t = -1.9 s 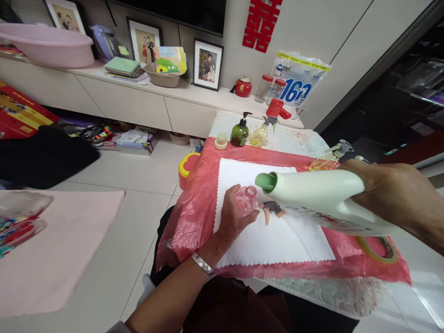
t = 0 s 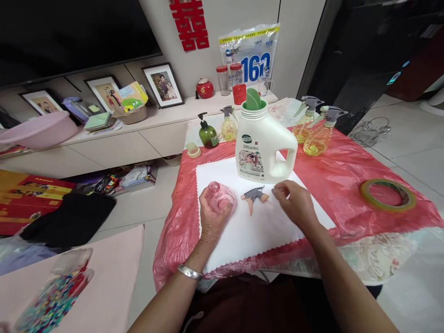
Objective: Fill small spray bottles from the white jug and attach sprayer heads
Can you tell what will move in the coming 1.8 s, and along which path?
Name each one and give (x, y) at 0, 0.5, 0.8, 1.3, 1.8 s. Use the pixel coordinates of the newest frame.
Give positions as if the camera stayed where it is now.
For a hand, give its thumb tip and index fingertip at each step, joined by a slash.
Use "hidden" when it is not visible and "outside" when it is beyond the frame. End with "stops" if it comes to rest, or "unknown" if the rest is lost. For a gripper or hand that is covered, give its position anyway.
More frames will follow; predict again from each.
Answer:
gray and pink sprayer head: (255, 195) (254, 193) (285, 160) (268, 135) (221, 168)
right hand: (276, 189)/(277, 189) (263, 198)/(268, 201) (271, 173)/(267, 172) (232, 147)/(237, 131) (207, 178)/(209, 175)

